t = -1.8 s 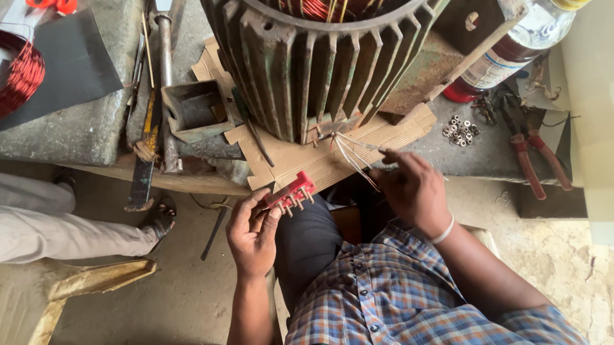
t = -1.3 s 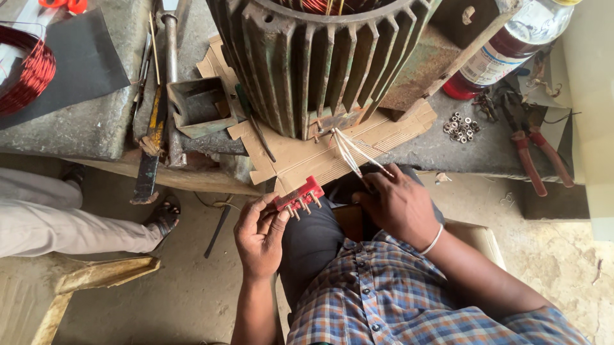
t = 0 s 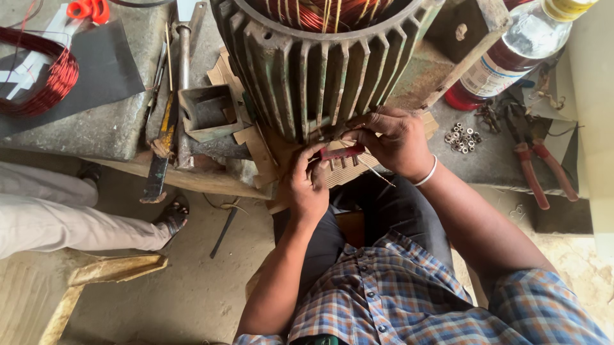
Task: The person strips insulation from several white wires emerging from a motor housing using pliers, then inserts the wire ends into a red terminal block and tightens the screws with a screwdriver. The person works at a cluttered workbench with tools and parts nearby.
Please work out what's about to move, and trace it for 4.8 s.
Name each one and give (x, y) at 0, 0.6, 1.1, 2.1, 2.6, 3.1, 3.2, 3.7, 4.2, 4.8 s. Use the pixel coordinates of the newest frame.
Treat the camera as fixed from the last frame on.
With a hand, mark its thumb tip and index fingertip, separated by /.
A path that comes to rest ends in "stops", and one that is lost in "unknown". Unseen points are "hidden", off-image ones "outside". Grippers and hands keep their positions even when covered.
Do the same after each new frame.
red terminal block: (342, 153) (343, 143) (336, 153) (324, 197) (326, 192) (345, 154) (343, 151) (341, 146) (344, 147) (353, 150)
bunch of white wires: (365, 158) (364, 143) (352, 146) (344, 147) (344, 132) (369, 154) (367, 152) (359, 140) (354, 142) (357, 137)
left hand: (322, 160)/(320, 145) (324, 153)/(318, 144) (326, 160)/(304, 150) (299, 206)/(302, 200) (304, 201)/(305, 189) (322, 166)/(325, 153) (318, 160)/(312, 149) (321, 155)/(314, 145) (329, 156)/(316, 149) (334, 156)/(320, 150)
right hand: (349, 136)/(349, 126) (346, 161)/(364, 124) (357, 155)/(359, 137) (344, 154)/(350, 131) (335, 143)/(353, 134) (357, 169)/(361, 138) (355, 168)/(359, 136) (355, 157)/(357, 127) (356, 155)/(362, 136) (378, 152)/(383, 142)

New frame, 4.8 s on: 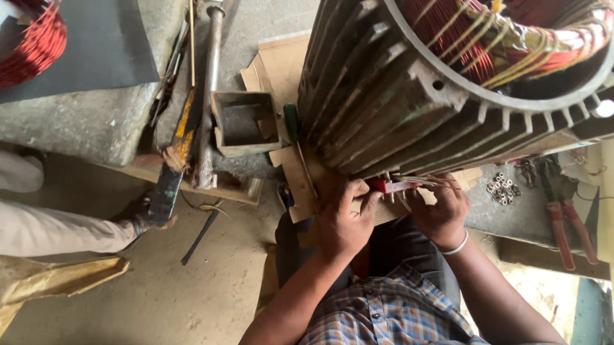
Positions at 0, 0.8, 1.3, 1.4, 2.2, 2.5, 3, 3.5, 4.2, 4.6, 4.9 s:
red terminal block: (393, 186) (390, 186) (394, 186) (394, 184) (382, 174) (376, 171) stops
green-handled screwdriver: (296, 142) (296, 142) (296, 142) (296, 142) (287, 153) (355, 269) (367, 245) (368, 240) (376, 233) (375, 240) (370, 239)
left hand: (378, 193)/(366, 185) (379, 190)/(366, 186) (382, 191)/(371, 193) (378, 195)/(367, 192) (292, 179)/(305, 168) (355, 262)/(360, 251) (368, 240)/(373, 220) (364, 235)/(378, 218) (376, 227)/(382, 212) (369, 230)/(381, 223) (363, 225)/(371, 220)
right hand: (413, 189)/(422, 181) (396, 206)/(419, 183) (409, 186)/(421, 180) (408, 185)/(421, 177) (397, 182)/(406, 168) (392, 180)/(400, 166) stops

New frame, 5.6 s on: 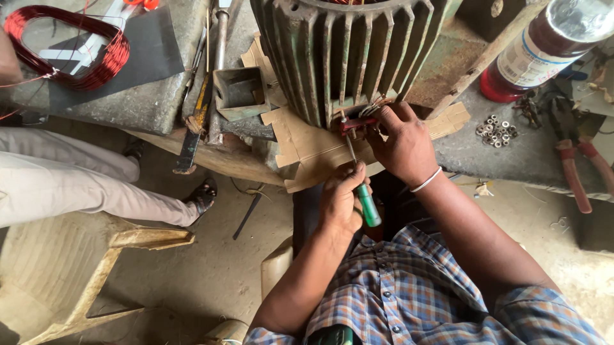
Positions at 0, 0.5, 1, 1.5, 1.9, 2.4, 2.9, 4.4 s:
left hand: (361, 166)/(362, 166) (359, 163)/(360, 169) (366, 156)/(365, 163) (366, 128)/(370, 128) (364, 125)/(374, 129) (365, 127)/(373, 127) (343, 146)/(359, 147) (372, 165)/(378, 164)
right hand: (370, 131)/(370, 113) (370, 131)/(374, 113) (368, 200)/(368, 186) (370, 187)/(366, 190) (372, 178)/(368, 200) (363, 184)/(359, 196) (367, 184)/(363, 194) (376, 185)/(364, 204)

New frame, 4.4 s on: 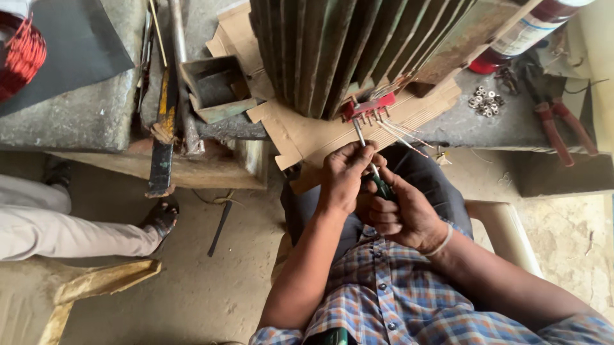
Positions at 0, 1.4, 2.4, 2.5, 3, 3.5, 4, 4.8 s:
green-handled screwdriver: (374, 171) (372, 168) (373, 165) (371, 165) (370, 168) (374, 164) (373, 159) (367, 159)
right hand: (384, 170)/(378, 191) (376, 174)/(370, 188) (385, 170)/(376, 186) (381, 170)/(378, 188) (382, 172)/(375, 186) (383, 173)/(368, 175) (378, 166)/(374, 163) (377, 168)/(371, 185)

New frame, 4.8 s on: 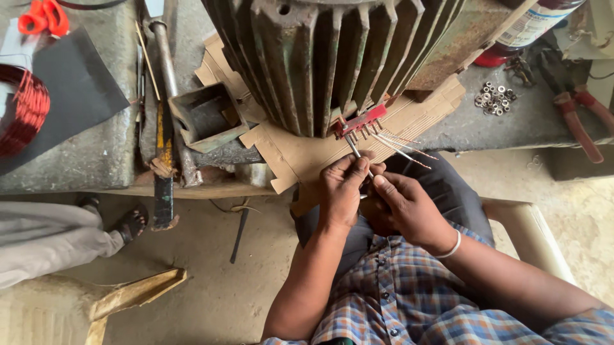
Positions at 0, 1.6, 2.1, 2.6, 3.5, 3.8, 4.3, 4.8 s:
green-handled screwdriver: (367, 172) outside (544, 86) (537, 97) stops
finned green motor housing: (321, 50) (326, 24) (339, 36) stops
bunch of white wires: (397, 146) (397, 146) (397, 146) (363, 91) (374, 89) (375, 119) (367, 126) (375, 123)
left hand: (364, 159)/(373, 156) (218, 70)/(186, 60) (360, 146)/(356, 137) (372, 116)/(363, 97) (364, 99)/(359, 96) (347, 129)/(355, 114) (363, 127)/(355, 121) (367, 125)/(357, 121)
right hand: (379, 180)/(374, 196) (505, 6)/outside (539, 114)/(552, 88) (376, 101)/(384, 89) (404, 82)/(410, 84) (412, 113)/(434, 92) (383, 143)/(384, 135) (373, 138)/(374, 129)

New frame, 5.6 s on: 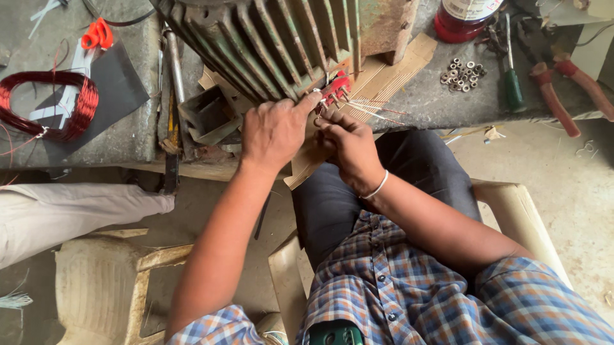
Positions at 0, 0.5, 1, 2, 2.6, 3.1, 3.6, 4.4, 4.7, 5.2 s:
red-handled pliers: (551, 67) (551, 67) (551, 67) (551, 67) (551, 67) (551, 67) (552, 62) (349, 147) (345, 145) (343, 140)
bunch of white wires: (364, 108) (364, 108) (341, 107) (328, 95) (364, 108) (368, 108) stops
left hand: (298, 107)/(314, 95) (295, 110)/(320, 92) (302, 112)/(317, 92) (316, 113)/(315, 88) (319, 103)/(317, 92) (319, 101)/(317, 103) (315, 103)/(322, 92) (308, 108)/(321, 94) stops
right hand: (324, 122)/(319, 115) (335, 120)/(322, 109) (336, 120)/(338, 114) (335, 103)/(333, 94) (330, 139)/(331, 101) (364, 153)/(357, 118) (566, 110)/(572, 70) (379, 177)/(357, 161) (374, 176)/(354, 155) (379, 159)/(342, 150)

